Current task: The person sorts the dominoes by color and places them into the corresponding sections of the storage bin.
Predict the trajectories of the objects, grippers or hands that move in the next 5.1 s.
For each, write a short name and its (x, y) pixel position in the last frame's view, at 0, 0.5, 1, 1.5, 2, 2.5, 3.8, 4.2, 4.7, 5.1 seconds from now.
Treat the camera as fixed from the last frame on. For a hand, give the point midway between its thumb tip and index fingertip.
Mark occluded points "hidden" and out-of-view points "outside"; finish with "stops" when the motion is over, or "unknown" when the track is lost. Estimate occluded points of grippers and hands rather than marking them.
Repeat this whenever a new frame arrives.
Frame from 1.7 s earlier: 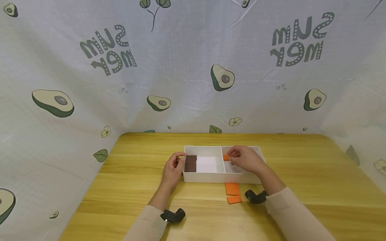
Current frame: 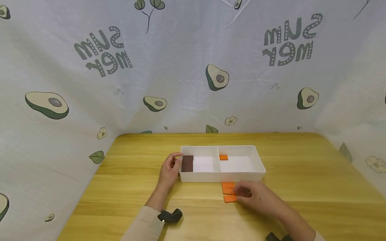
orange domino: (230, 199) (230, 199) (230, 199) (230, 200) (234, 195) (246, 175) (239, 153) (232, 160) (229, 162) (224, 161)

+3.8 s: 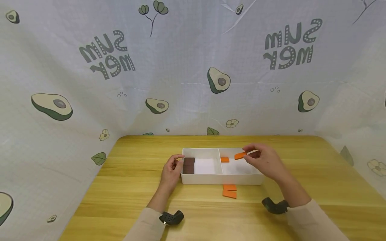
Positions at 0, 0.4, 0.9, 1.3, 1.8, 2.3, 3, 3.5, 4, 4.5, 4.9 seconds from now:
orange domino: (240, 155) (234, 162) (230, 164) (226, 163) stops
right hand: (251, 156) (243, 162) (241, 165) (238, 165) (236, 164) (233, 160) (231, 166) (233, 180) (235, 191) (238, 195) (236, 194)

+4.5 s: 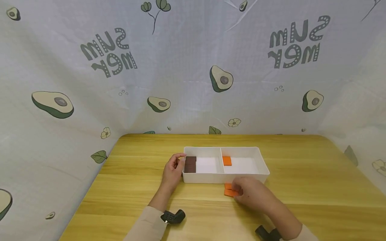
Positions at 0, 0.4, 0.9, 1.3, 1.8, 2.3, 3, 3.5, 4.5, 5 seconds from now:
orange domino: (230, 193) (230, 195) (231, 190) (234, 184) (239, 176) (239, 171) (230, 174) (227, 171) stops
right hand: (244, 198) (241, 198) (241, 192) (247, 184) (250, 177) (250, 172) (240, 173) (237, 173) (238, 162) (242, 164)

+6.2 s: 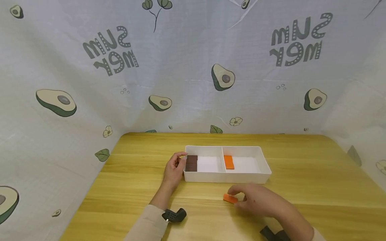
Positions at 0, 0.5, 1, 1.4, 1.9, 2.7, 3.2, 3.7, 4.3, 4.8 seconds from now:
orange domino: (230, 199) (230, 199) (229, 198) (229, 196) (232, 187) (233, 171) (237, 168) (230, 169) stops
right hand: (240, 205) (239, 204) (239, 202) (239, 200) (243, 191) (245, 173) (247, 167) (241, 168) (239, 164) (242, 158)

